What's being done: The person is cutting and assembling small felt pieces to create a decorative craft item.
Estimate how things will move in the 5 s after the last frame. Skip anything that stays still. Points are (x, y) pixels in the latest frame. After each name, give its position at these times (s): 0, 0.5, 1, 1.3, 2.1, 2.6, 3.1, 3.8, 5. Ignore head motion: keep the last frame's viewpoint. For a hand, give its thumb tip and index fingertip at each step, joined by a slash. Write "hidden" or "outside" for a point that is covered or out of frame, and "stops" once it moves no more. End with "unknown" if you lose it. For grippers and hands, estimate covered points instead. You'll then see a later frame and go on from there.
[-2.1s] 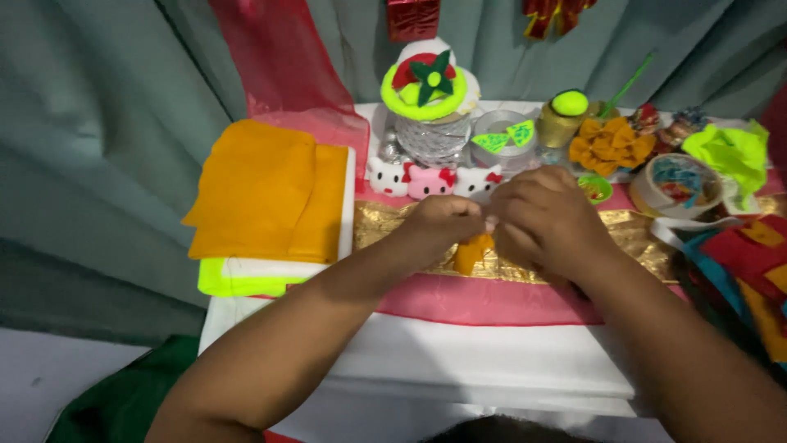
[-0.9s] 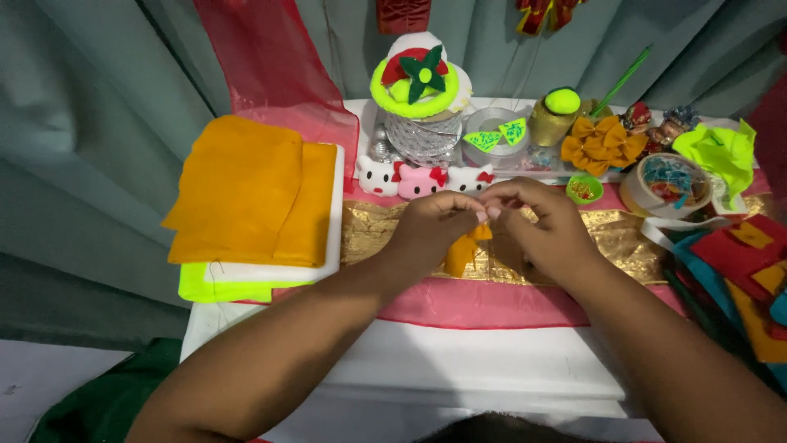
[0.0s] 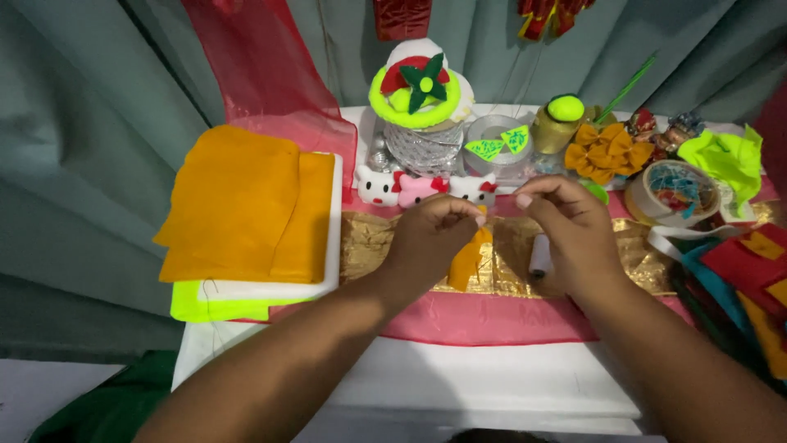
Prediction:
small orange felt bow tied with thread: (483, 228) (485, 231) (486, 244) (485, 249) (484, 241) (486, 238) (485, 234) (481, 236) (484, 243)
left hand: (474, 222)/(482, 213) (476, 221)/(484, 214) (483, 224)/(487, 222) (483, 229)/(485, 230) (477, 225)/(486, 222) (478, 227)/(486, 224) (479, 219)/(487, 215) (475, 219)/(483, 218) (485, 230)/(487, 224)
right hand: (521, 198)/(518, 188) (500, 221)/(494, 212) (498, 229)/(494, 223) (497, 228)/(490, 226) (501, 219)/(500, 210) (497, 219)/(494, 212) (493, 223)/(493, 212) (495, 222)/(487, 219) (497, 224)/(491, 212)

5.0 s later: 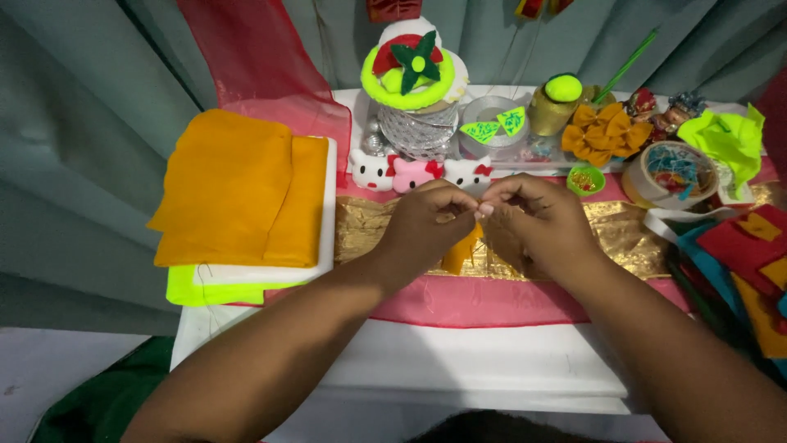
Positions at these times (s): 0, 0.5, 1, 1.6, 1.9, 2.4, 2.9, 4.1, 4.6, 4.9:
small orange felt bow tied with thread: (476, 228) (471, 218) (475, 218) (477, 225) (474, 220) (472, 213) (477, 211) (468, 201) stops
left hand: (477, 215)/(479, 209) (461, 204)/(470, 199) (468, 207)/(474, 201) (473, 212)/(480, 206) (469, 209)/(478, 202) (467, 199)/(474, 196) (472, 203)/(481, 191) (471, 206)/(474, 178) (461, 199)/(468, 173) (460, 194)/(469, 184)
right hand: (489, 209)/(483, 197) (486, 204)/(473, 195) (486, 202)/(479, 196) (489, 205)/(479, 197) (486, 204)/(481, 195) (481, 199)/(474, 190) (482, 194)/(479, 185) (479, 192)/(478, 189) (477, 205)/(473, 199) (478, 200)/(475, 198)

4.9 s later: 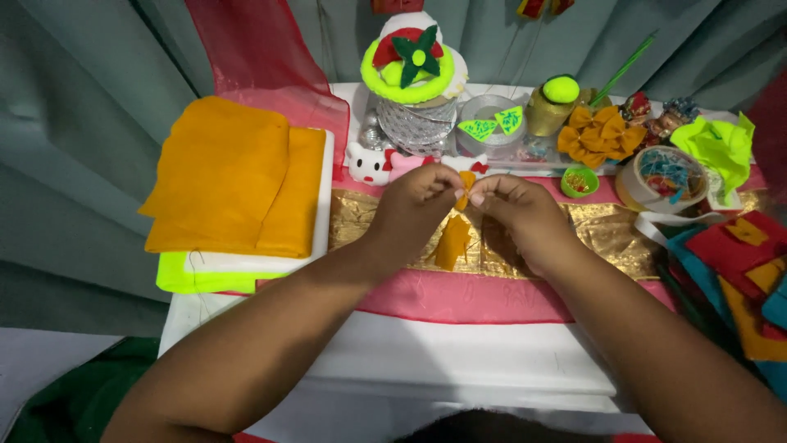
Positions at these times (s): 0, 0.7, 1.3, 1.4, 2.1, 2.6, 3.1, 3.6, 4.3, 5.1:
left hand: (455, 190)/(465, 181) (464, 202)/(478, 192) (455, 190)/(464, 190) (447, 185)/(457, 189) (446, 183)/(454, 187) (449, 185)/(457, 187) (444, 182)/(455, 185) (444, 180)/(450, 186) (444, 187)/(450, 194) (443, 187)/(448, 197)
right hand: (473, 196)/(471, 194) (478, 199)/(474, 199) (480, 199)/(474, 193) (483, 199)/(478, 188) (483, 205)/(473, 192) (487, 203)/(477, 199) (489, 203)/(478, 203) (489, 212)/(476, 208) (491, 214)/(484, 214) (478, 221)/(476, 218)

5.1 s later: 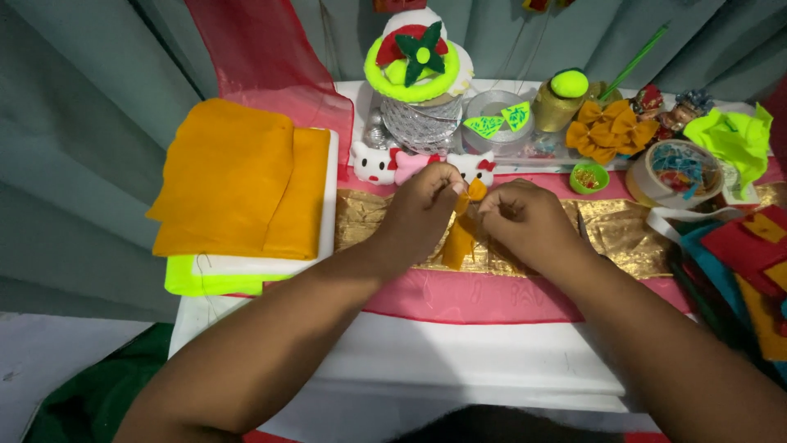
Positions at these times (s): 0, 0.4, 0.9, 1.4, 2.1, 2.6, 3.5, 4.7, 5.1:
small orange felt bow tied with thread: (471, 197) (481, 205) (477, 194) (473, 193) (478, 197) (492, 190) (483, 193) (493, 202) (491, 206)
left hand: (450, 186)/(456, 195) (472, 201)/(476, 199) (464, 193)/(464, 165) (467, 192)/(465, 163) (469, 193)/(468, 161) (463, 181)/(462, 164) (464, 199)/(471, 201) (482, 209)/(483, 208) (480, 202)/(479, 206)
right hand: (486, 220)/(484, 217) (495, 193)/(482, 192) (497, 189)/(492, 182) (491, 196)/(489, 197) (492, 205)/(486, 173) (500, 179)/(493, 177) (498, 185)/(495, 181) (501, 189)/(492, 182) (492, 192)/(485, 190)

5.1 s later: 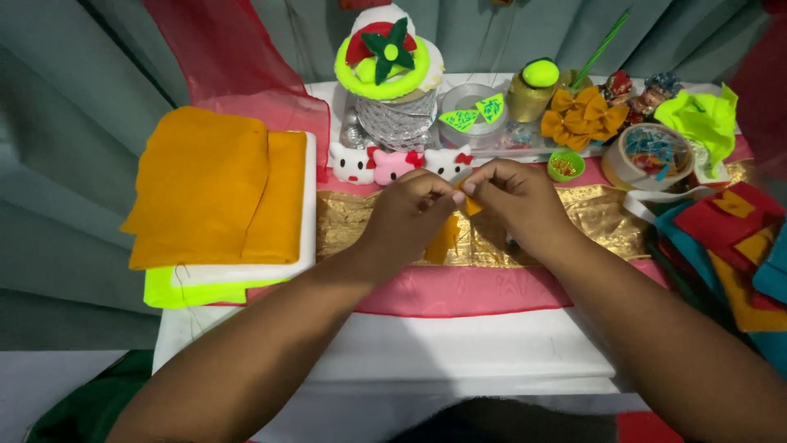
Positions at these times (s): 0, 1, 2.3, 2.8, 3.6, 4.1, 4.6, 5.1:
left hand: (457, 196)/(457, 200) (442, 188)/(452, 178) (452, 194)/(459, 184) (460, 191)/(468, 174) (450, 186)/(454, 167) (456, 196)/(458, 182) (452, 188)/(453, 173) (450, 195)/(453, 177)
right hand: (469, 185)/(462, 184) (480, 173)/(476, 171) (469, 187)/(459, 184) (466, 191)/(466, 189) (469, 187)/(467, 184) (475, 183)/(472, 181) (476, 186)/(475, 174) (463, 190)/(461, 185)

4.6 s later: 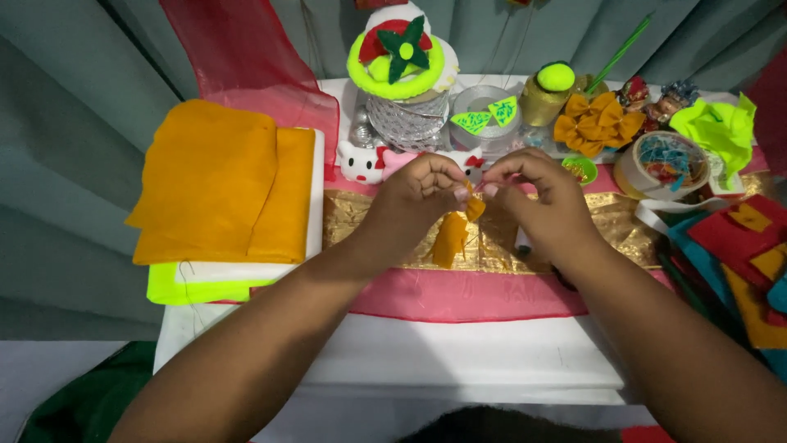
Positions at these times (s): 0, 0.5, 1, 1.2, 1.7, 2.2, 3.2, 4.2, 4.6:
small orange felt bow tied with thread: (473, 203) (470, 214) (464, 229) (466, 230) (468, 224) (468, 225) (470, 211) stops
left hand: (465, 192)/(466, 177) (462, 199)/(465, 181) (461, 212)/(469, 170) (462, 211)/(473, 168) (466, 212)/(474, 163) (462, 204)/(475, 167) (463, 194)/(459, 153) (464, 193)/(467, 162) (464, 199)/(465, 164)
right hand: (489, 191)/(488, 178) (476, 194)/(474, 189) (471, 218)/(466, 216) (477, 211)/(469, 211) (475, 204)/(469, 199) (472, 210)/(475, 172) (478, 198)/(472, 189) (481, 201)/(480, 199) (481, 198)/(480, 200)

